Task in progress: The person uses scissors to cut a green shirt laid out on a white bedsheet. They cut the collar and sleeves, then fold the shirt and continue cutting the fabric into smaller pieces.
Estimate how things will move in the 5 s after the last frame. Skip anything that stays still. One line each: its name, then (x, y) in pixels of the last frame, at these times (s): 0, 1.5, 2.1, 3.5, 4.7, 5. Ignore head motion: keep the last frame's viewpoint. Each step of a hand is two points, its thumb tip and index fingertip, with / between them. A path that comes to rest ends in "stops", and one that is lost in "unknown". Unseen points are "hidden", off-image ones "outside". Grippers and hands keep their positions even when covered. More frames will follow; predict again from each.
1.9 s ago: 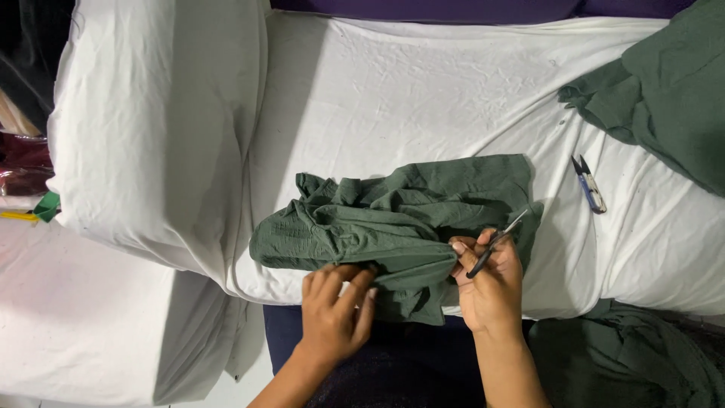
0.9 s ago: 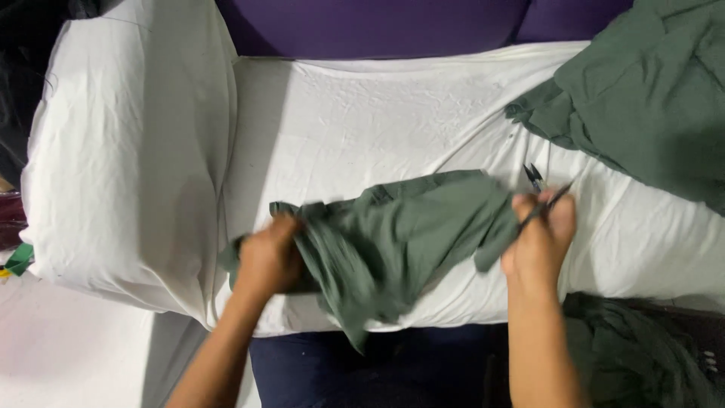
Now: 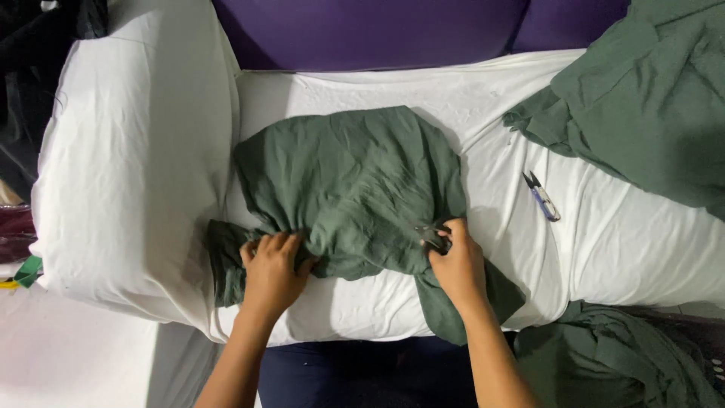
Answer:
black-handled scissors: (434, 237) (500, 260) (488, 243) (415, 178) (507, 210) (502, 220)
green shirt: (357, 204) (358, 240) (359, 245) (365, 249) (364, 241) (369, 241)
left hand: (314, 264)/(300, 235) (260, 295)/(245, 271) (260, 278)/(244, 259) (297, 236)/(279, 210) (251, 192)/(224, 186) (268, 256)/(221, 223)
right hand: (422, 246)/(443, 231) (479, 260)/(497, 257) (469, 250)/(493, 239) (412, 183)/(419, 169) (482, 209)/(507, 209) (475, 221)/(506, 216)

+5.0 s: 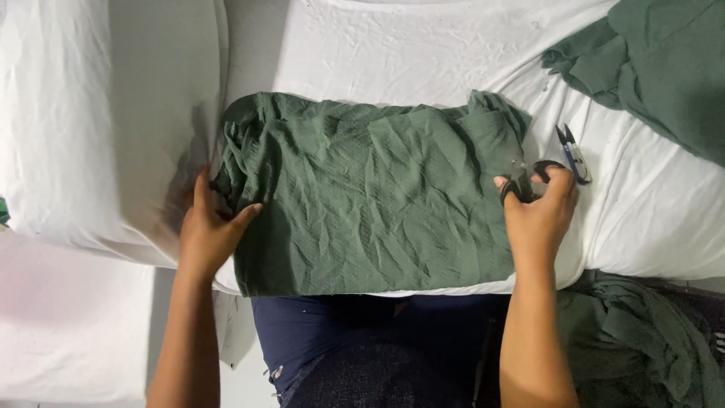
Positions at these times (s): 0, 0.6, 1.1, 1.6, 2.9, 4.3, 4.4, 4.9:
black-handled scissors: (527, 180) (428, 215) (357, 301) (516, 228) (482, 195) (666, 202) (527, 251) (626, 315)
green shirt: (374, 195) (376, 190) (385, 191) (374, 196) (422, 191) (711, 69) stops
green shirt: hidden hidden (602, 337) (602, 337) (602, 337) (602, 337) (602, 337) (594, 292)
left hand: (261, 207)/(208, 167) (259, 223)/(228, 197) (267, 246)/(269, 229) (259, 233)/(229, 213) (390, 211)/(368, 178) (359, 231)/(372, 220) (395, 245)/(408, 229) (527, 306)/(550, 281)
right hand: (495, 179)/(531, 176) (392, 219)/(410, 219) (346, 299)/(356, 290) (487, 228)/(524, 220) (466, 199)/(494, 188) (614, 178)/(667, 182) (495, 242)/(536, 218) (621, 317)/(641, 323)

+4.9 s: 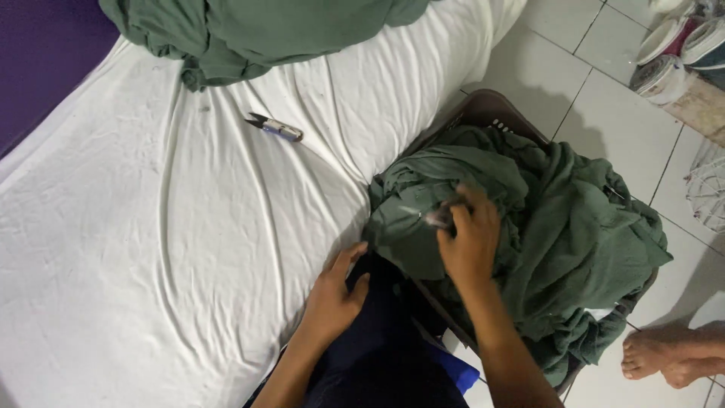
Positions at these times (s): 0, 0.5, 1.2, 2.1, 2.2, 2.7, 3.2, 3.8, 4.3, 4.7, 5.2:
black-handled scissors: (436, 216) (359, 337) (444, 228) (297, 259) (308, 259) (296, 286) (279, 262) (252, 309) (279, 250) (282, 211) (305, 296)
green shirt: (442, 204) (453, 244) (292, 261) (215, 293) (210, 296) (203, 303) (196, 308) (184, 332) (142, 362) (127, 352) (143, 350)
left hand: (365, 277)/(365, 245) (397, 269)/(372, 226) (116, 295)/(149, 249) (183, 350)/(157, 338) (139, 361)/(136, 351) (100, 383)/(106, 382) (89, 406)/outside (150, 387)/(151, 391) outside (194, 391)/(184, 376) (214, 363)/(213, 367)
right hand: (437, 219)/(445, 214) (357, 312)/(356, 321) (420, 233)/(440, 217) (284, 271)/(297, 250) (287, 264)/(304, 250) (286, 303)/(296, 273) (265, 287)/(278, 250) (241, 328)/(240, 305) (248, 274)/(266, 246) (260, 231)/(276, 192) (300, 318)/(306, 291)

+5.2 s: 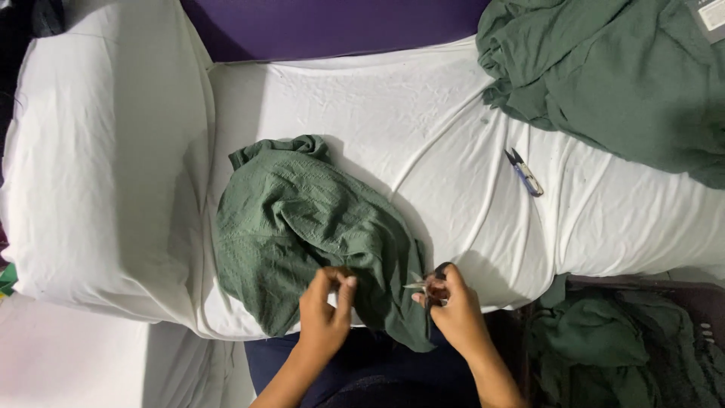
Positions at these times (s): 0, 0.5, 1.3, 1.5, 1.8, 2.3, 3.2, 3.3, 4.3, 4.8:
black-handled scissors: (429, 286) (422, 275) (372, 207) (342, 208) (402, 182) (474, 174) (496, 139) (408, 178) (424, 185) (432, 198)
green shirt: (317, 236) (308, 240) (276, 262) (267, 253) (306, 235) (345, 239) (345, 221) (347, 227) (356, 245) (364, 236)
left hand: (356, 284)/(350, 286) (323, 262)/(321, 268) (133, 273)/(208, 239) (168, 271)/(160, 232) (284, 247)/(265, 210) (258, 189)/(257, 177) (216, 238)/(216, 198) (282, 232)/(256, 196) (279, 238)/(287, 222) (327, 271)/(322, 261)
right hand: (413, 298)/(433, 282) (398, 291)/(413, 265) (340, 227)/(370, 203) (349, 223)/(361, 199) (376, 180)/(393, 173) (433, 171)/(483, 154) (463, 138)/(504, 127) (380, 198)/(415, 159) (401, 200)/(438, 183) (411, 214)/(426, 198)

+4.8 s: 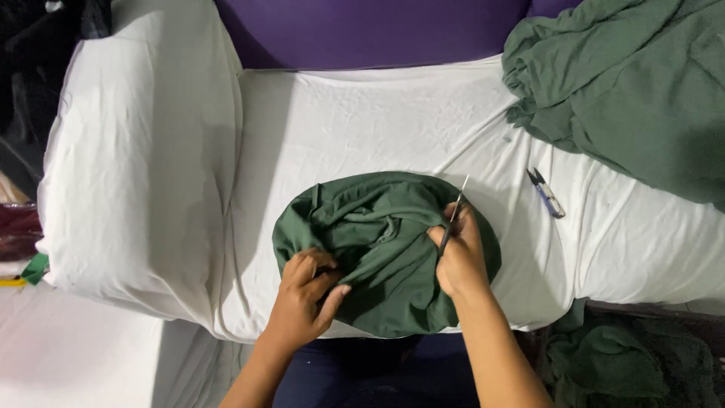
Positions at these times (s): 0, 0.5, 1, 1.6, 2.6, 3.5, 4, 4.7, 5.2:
black-handled scissors: (453, 218) (466, 214) (467, 223) (414, 208) (453, 224) (455, 228) (465, 226) (464, 242) (429, 241)
green shirt: (385, 252) (376, 251) (355, 246) (363, 245) (369, 250) (370, 256) (376, 250) (376, 252) (370, 260)
left hand: (349, 285)/(344, 274) (303, 185)/(308, 210) (238, 159)/(231, 152) (332, 286)/(339, 288) (372, 277)/(348, 257) (347, 204)/(352, 212) (315, 194)/(323, 198) (330, 220)/(337, 224) (409, 205)/(414, 215)
right hand: (431, 232)/(447, 217) (424, 209)/(453, 208) (457, 233)/(468, 228) (389, 217)/(408, 212) (414, 235)/(425, 226) (413, 217)/(450, 216) (429, 228)/(430, 224) (427, 233)/(449, 227) (393, 236)/(433, 228)

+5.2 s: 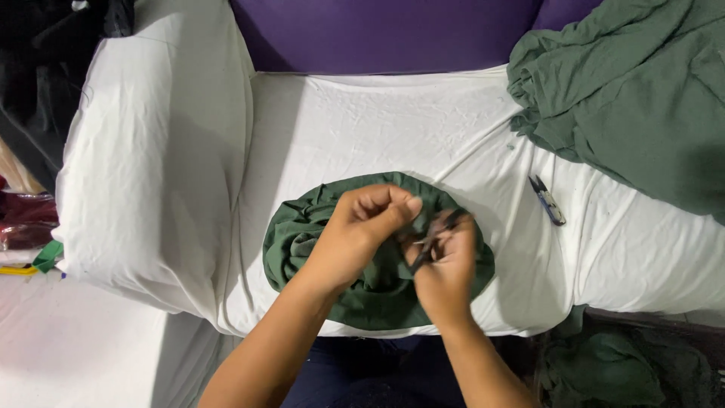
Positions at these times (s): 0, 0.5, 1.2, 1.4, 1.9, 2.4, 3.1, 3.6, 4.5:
black-handled scissors: (432, 239) (515, 208) (406, 224) (427, 202) (439, 245) (474, 266) (432, 265) (442, 270) (476, 193)
green shirt: (374, 255) (384, 250) (388, 254) (381, 245) (386, 228) (389, 234) (391, 241) (383, 237) (369, 234)
left hand: (413, 202)/(419, 211) (305, 229)/(293, 224) (341, 239)/(332, 232) (283, 173)/(288, 176) (371, 295)/(366, 286) (348, 273)/(348, 274) (333, 299)/(340, 296) (280, 207)/(288, 210) (299, 202)/(284, 188)
right hand: (396, 234)/(436, 227) (485, 202)/(514, 201) (397, 242)/(417, 210) (423, 211)/(436, 191) (423, 248)/(447, 239) (457, 266)/(478, 265) (413, 262)/(430, 256) (425, 268)/(438, 257) (443, 179)/(472, 185)

